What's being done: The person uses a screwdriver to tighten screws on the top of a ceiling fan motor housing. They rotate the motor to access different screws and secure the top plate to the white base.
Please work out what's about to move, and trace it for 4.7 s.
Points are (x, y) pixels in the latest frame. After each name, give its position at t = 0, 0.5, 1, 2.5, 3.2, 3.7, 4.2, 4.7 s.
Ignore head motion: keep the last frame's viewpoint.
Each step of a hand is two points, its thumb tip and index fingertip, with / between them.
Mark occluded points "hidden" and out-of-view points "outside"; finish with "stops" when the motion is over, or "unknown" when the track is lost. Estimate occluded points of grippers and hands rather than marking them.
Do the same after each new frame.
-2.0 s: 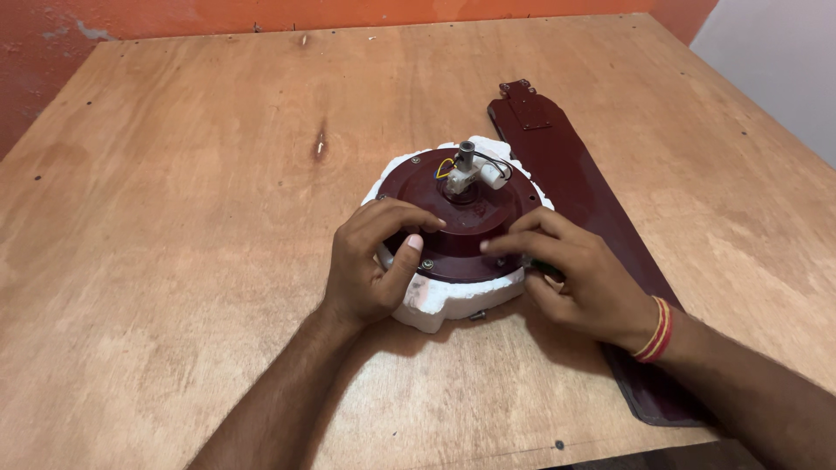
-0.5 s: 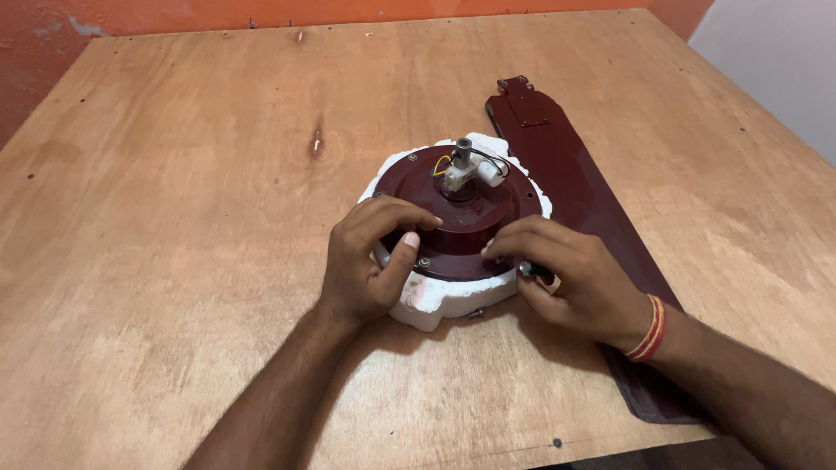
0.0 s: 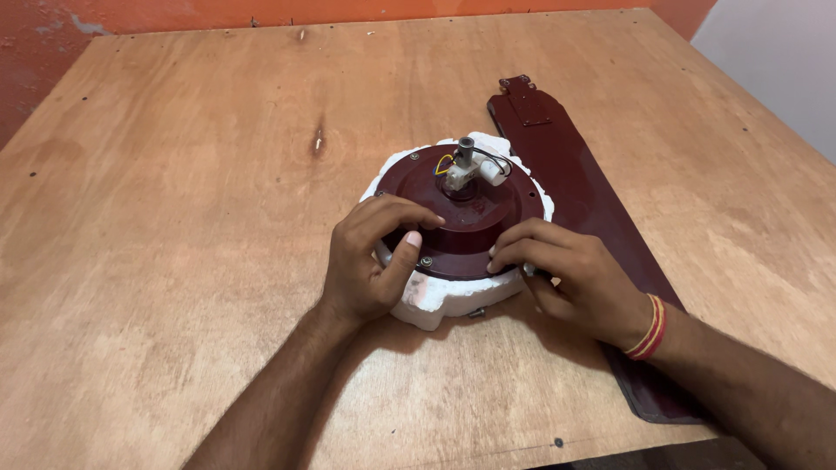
green screwdriver: (538, 272) (542, 266) (539, 268) (571, 276) (493, 169) (383, 170) stops
small metal screw: (496, 259) (495, 259) (494, 260) (478, 317) (482, 323) stops
left hand: (417, 236)/(431, 223) (417, 234)/(431, 224) (416, 237)/(431, 223) (367, 204)/(384, 191) (371, 210)/(376, 166) (363, 205)/(400, 179) (369, 214)/(395, 205) (380, 204)/(402, 209)
right hand: (522, 272)/(495, 263) (507, 266)/(496, 251) (514, 267)/(495, 257) (512, 331)/(486, 322) (503, 162)/(492, 111) (384, 147)/(359, 124) (393, 144)/(362, 121) (396, 148)/(362, 125)

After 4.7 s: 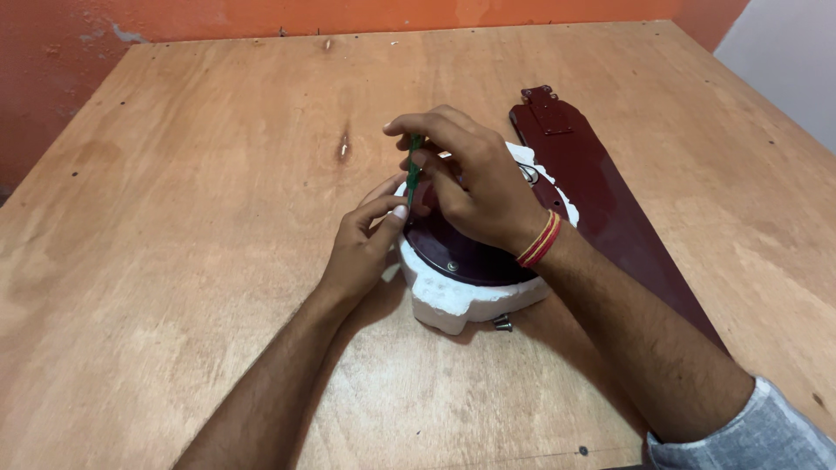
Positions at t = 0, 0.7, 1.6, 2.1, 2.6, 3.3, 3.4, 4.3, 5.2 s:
green screwdriver: (413, 174) (411, 180) (411, 176) (409, 178) (406, 172) (403, 186) (410, 190) (406, 174) (406, 168)
left hand: (403, 209)/(424, 214) (402, 208)/(421, 215) (409, 215)/(415, 211) (409, 211)/(413, 196) (405, 211)/(412, 198) (411, 214)/(408, 202) (411, 214)/(410, 201) (400, 204)/(410, 188) (404, 220)/(410, 198)
right hand: (423, 154)/(391, 131) (423, 158)/(389, 137) (409, 155)/(392, 127) (404, 162)/(388, 122) (408, 162)/(384, 125) (400, 169)/(384, 149) (394, 173)/(383, 151) (397, 157)/(384, 136) (394, 166)/(377, 129)

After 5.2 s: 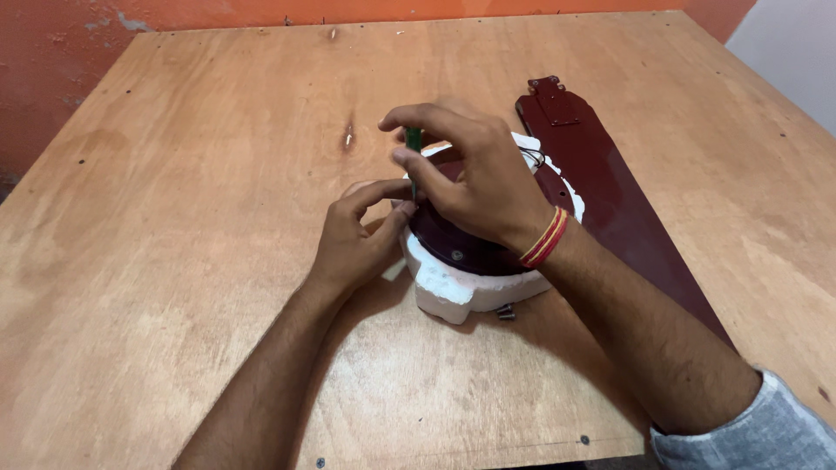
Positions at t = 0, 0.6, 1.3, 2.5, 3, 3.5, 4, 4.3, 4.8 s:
green screwdriver: (414, 157) (415, 165) (414, 156) (414, 150) (451, 153) (445, 166) hidden hidden hidden
small metal screw: (414, 209) (415, 204) (415, 204) (415, 205) (407, 184) (404, 188) (443, 248) (463, 278) (491, 322)
left hand: (410, 210)/(417, 188) (418, 212)/(417, 192) (417, 213)/(410, 207) (412, 211)/(420, 201) (404, 195)/(404, 187) (379, 181)/(399, 191) (402, 199)/(412, 192) stops
right hand: (402, 155)/(385, 117) (407, 150)/(387, 115) (413, 140)/(397, 105) (414, 148)/(386, 100) (440, 166)/(409, 136) (411, 203)/(419, 185) (504, 337)/(489, 316) stops

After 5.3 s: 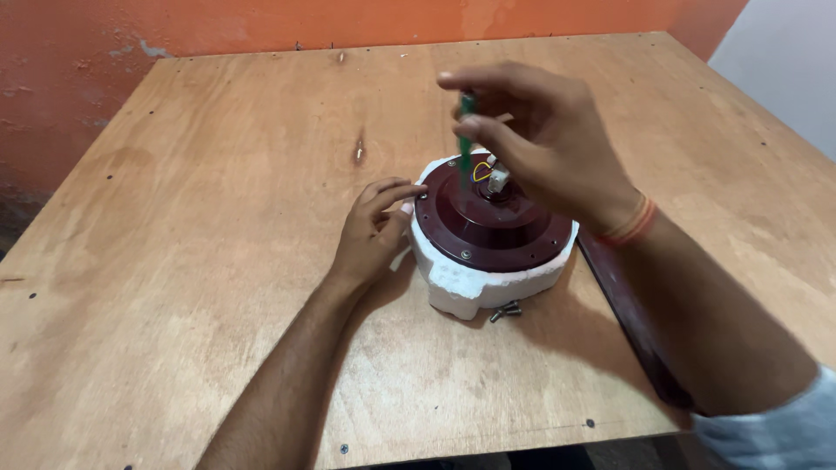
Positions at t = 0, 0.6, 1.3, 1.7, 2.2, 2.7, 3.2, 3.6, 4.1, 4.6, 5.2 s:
green screwdriver: (466, 141) (433, 146) (432, 151) (431, 151) (428, 153) (433, 155) (434, 153) (432, 156) (433, 152) (441, 158) (434, 142)
left hand: (409, 206)/(423, 191) (405, 208)/(422, 193) (406, 210)/(424, 192) (406, 208)/(423, 191) (407, 207)/(423, 190) (406, 208)/(424, 190) (407, 208)/(424, 189) (407, 209)/(424, 191) (425, 177)/(437, 170) (436, 181)/(431, 174) (427, 184)/(432, 172)
right hand: (465, 136)/(449, 89) (435, 129)/(424, 106) (436, 136)/(422, 112) (432, 137)/(421, 115) (426, 135)/(419, 121) (439, 133)/(420, 112) (426, 134)/(418, 108) (442, 136)/(419, 128) (440, 132)/(415, 110) (416, 141)/(431, 122) (423, 142)/(420, 105)

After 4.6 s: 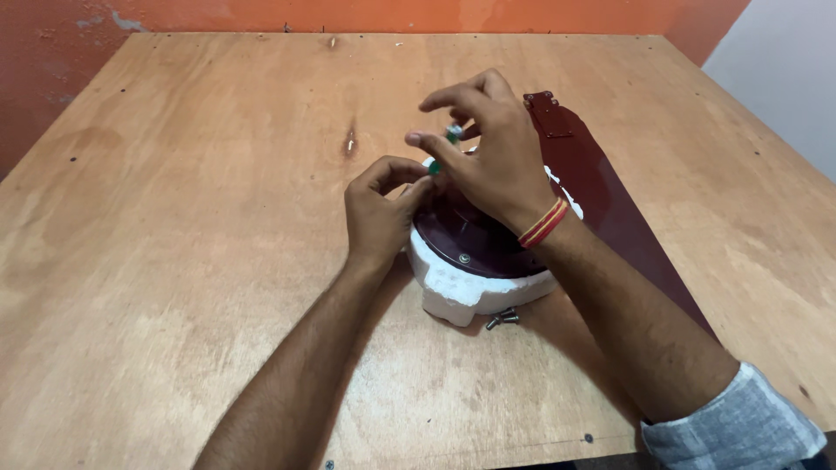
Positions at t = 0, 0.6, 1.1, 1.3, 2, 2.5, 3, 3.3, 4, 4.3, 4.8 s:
green screwdriver: (441, 157) (435, 140) (446, 151) (444, 150) (432, 144) stops
left hand: (434, 181)/(429, 174) (424, 183)/(429, 171) (426, 188)/(432, 177) (426, 190)/(427, 179) (425, 193)/(426, 180) (416, 195)/(429, 185) (421, 196)/(430, 189) (426, 194)/(423, 190) (427, 196)/(424, 191) (419, 196)/(428, 188) (416, 195)/(427, 188)
right hand: (416, 138)/(432, 118) (423, 140)/(421, 101) (441, 138)/(440, 96) (432, 142)/(444, 109) (437, 137)/(418, 91) (433, 139)/(416, 103) (431, 138)/(419, 96) stops

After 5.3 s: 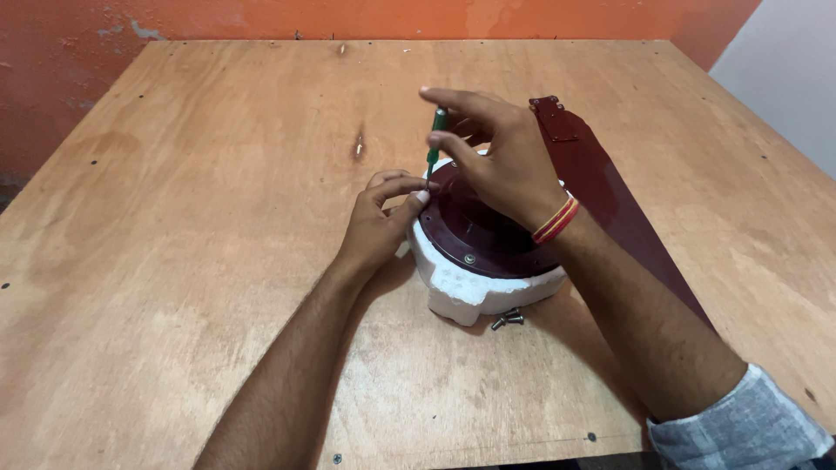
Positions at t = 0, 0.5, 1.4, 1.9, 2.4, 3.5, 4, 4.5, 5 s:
green screwdriver: (434, 146) (451, 126) (471, 115) (449, 173) hidden (578, 292) (617, 142) (532, 102) (557, 102)
small metal screw: (427, 192) (430, 192) (426, 178) (415, 187) hidden (550, 289) (523, 204) stops
left hand: (426, 197)/(433, 191) (430, 194)/(429, 196) (425, 183)/(424, 180) (408, 181)/(419, 181) (397, 164)/(425, 194) (406, 177)/(417, 175) (366, 141)/(379, 133) (413, 129)/(440, 116) (430, 130)/(453, 107)
right hand: (432, 140)/(422, 96) (458, 115)/(451, 77) (472, 96)/(461, 60) (410, 204)/(404, 178) (544, 319)/(562, 301) (548, 308)/(550, 290) (581, 157)/(568, 152) (512, 111)/(511, 103) (534, 120)/(529, 110)

